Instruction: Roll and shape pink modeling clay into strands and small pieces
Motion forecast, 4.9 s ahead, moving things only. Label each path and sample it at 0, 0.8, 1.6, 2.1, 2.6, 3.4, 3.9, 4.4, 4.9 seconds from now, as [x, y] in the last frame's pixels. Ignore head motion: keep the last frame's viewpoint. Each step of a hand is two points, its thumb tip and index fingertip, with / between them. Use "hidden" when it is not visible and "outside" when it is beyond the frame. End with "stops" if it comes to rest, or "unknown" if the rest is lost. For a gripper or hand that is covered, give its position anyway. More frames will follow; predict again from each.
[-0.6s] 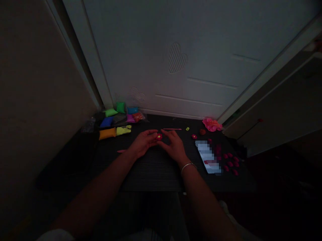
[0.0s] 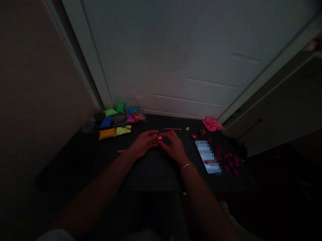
pink clay piece with yellow center: [160, 139] hidden [195, 132] stops
plain pink clay piece: hidden hidden hidden [169, 130] [158, 136] [159, 134] [159, 132] [159, 134] [159, 136]

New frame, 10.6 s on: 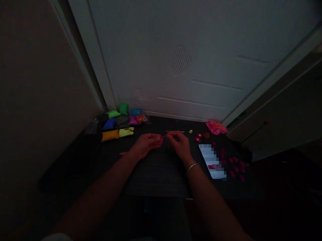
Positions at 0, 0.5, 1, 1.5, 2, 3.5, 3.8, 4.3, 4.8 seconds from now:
plain pink clay piece: [162, 137] [160, 136] [162, 139] [164, 143] [164, 146] hidden hidden hidden hidden
left hand: [161, 138]/[161, 137] [159, 135]/[161, 135] [163, 139]/[164, 137] [164, 143]/[164, 140] [165, 147]/[166, 146] [163, 138]/[164, 139] [161, 136]/[161, 137] [155, 131]/[165, 136] [145, 126]/[159, 127]
right hand: [167, 137]/[167, 136] [167, 138]/[163, 135] [173, 133]/[170, 128] [175, 132]/[176, 129] [181, 129]/[179, 126] [162, 140]/[161, 130] [163, 141]/[161, 130] [162, 140]/[161, 138] [152, 147]/[146, 141]

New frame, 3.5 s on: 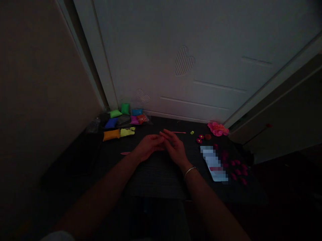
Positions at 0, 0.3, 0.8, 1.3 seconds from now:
left hand: [165, 139]/[166, 140] [163, 136]/[163, 137] [157, 131]/[167, 137] [147, 126]/[161, 128]
right hand: [164, 141]/[163, 130] [165, 142]/[163, 130] [164, 140]/[163, 139] [154, 148]/[147, 142]

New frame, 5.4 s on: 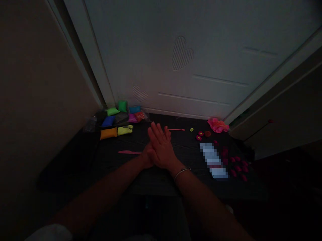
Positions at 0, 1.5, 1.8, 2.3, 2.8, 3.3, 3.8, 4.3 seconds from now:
plain pink clay piece: hidden hidden hidden hidden hidden [158, 144] [157, 144] [156, 138]
left hand: [157, 133]/[168, 129] [160, 137]/[164, 139] [160, 137]/[163, 139] [160, 138]/[162, 137] [160, 138]/[163, 137] [158, 135]/[159, 133] [159, 144]/[159, 142] [158, 135]/[155, 130]
right hand: [145, 150]/[146, 130] [159, 141]/[158, 134] [159, 140]/[158, 135] [161, 139]/[157, 133] [161, 139]/[157, 134] [169, 131]/[168, 127] [165, 140]/[164, 136] unknown

